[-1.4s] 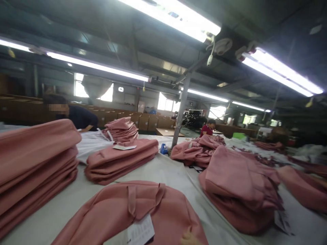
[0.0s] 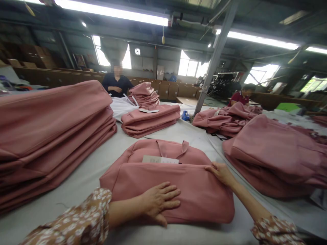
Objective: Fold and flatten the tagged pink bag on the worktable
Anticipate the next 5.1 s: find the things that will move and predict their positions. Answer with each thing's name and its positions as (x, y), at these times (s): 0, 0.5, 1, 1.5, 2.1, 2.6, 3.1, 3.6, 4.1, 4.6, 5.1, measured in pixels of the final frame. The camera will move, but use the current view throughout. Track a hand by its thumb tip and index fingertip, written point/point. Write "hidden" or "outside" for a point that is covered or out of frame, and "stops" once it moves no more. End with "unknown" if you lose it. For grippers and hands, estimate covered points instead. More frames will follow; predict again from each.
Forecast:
pink bag with handles and paper tag: (168, 184) (168, 186) (170, 187) (177, 184) (176, 182) (179, 183) (165, 181) (161, 179) (155, 178) (153, 179) (157, 179)
left hand: (169, 234)/(183, 208) (172, 232)/(185, 217) (178, 233)/(187, 212) (166, 220)/(174, 201) (142, 187)/(152, 171) (142, 182)/(141, 183) (146, 187)/(155, 179) (183, 200)/(183, 198) (179, 207)/(180, 206) (175, 201)/(180, 202) (196, 234)/(203, 213)
right hand: (207, 166)/(214, 173) (196, 172)/(195, 163) (180, 188)/(180, 179) (186, 194)/(180, 190) (183, 190)/(176, 186) (137, 238)/(123, 229) (180, 239)/(168, 219) (189, 229)/(179, 211) (200, 213)/(195, 206) (213, 207)/(209, 202) (201, 192)/(195, 189)

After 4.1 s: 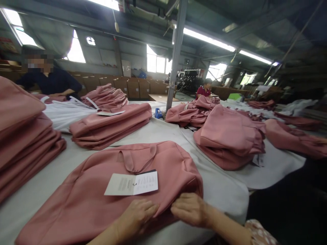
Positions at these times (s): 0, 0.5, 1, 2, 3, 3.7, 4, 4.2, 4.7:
pink bag with handles and paper tag: (123, 194) (122, 196) (127, 194) (151, 184) (125, 190) (130, 186) (130, 188) (133, 186) (130, 186)
left hand: (155, 215)/(157, 213) (152, 210)/(157, 208) (176, 234)/(181, 210) (92, 221)/(111, 198) (152, 237)/(164, 212) (151, 241)/(165, 213) (152, 232)/(165, 209) (153, 231)/(165, 211) (168, 214)/(178, 200)
right hand: (177, 213)/(172, 208) (190, 200)/(185, 196) (177, 190)/(171, 188) (183, 207)/(174, 198) (178, 216)/(174, 200) (179, 203)/(177, 181) (180, 198)/(176, 179) (176, 193)/(176, 179) (208, 195)/(208, 189)

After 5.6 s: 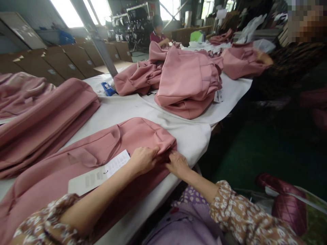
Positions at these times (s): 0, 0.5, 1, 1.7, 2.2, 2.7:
pink bag with handles and paper tag: (89, 180) (90, 182) (82, 195) (121, 172) (106, 181) (125, 182)

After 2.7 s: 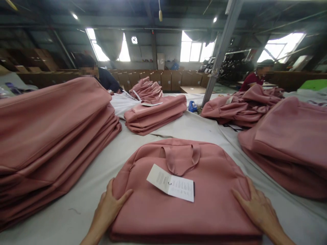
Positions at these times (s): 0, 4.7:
pink bag with handles and paper tag: (183, 192) (178, 158)
left hand: (129, 185)/(113, 176) (155, 128)/(155, 133)

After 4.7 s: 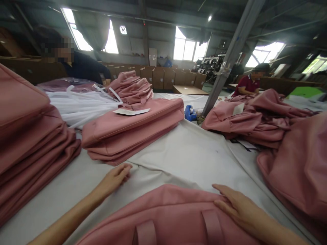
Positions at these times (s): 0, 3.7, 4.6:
pink bag with handles and paper tag: (176, 228) outside (165, 243)
left hand: (133, 167)/(134, 171) outside outside
right hand: (216, 195)/(211, 183) outside unknown

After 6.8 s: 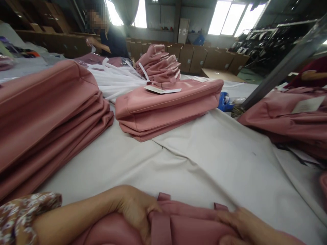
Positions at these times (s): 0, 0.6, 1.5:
left hand: outside (151, 202)/(157, 190) unknown
right hand: (221, 240)/(221, 230) (208, 203)/(209, 202) (214, 195)/(213, 201)

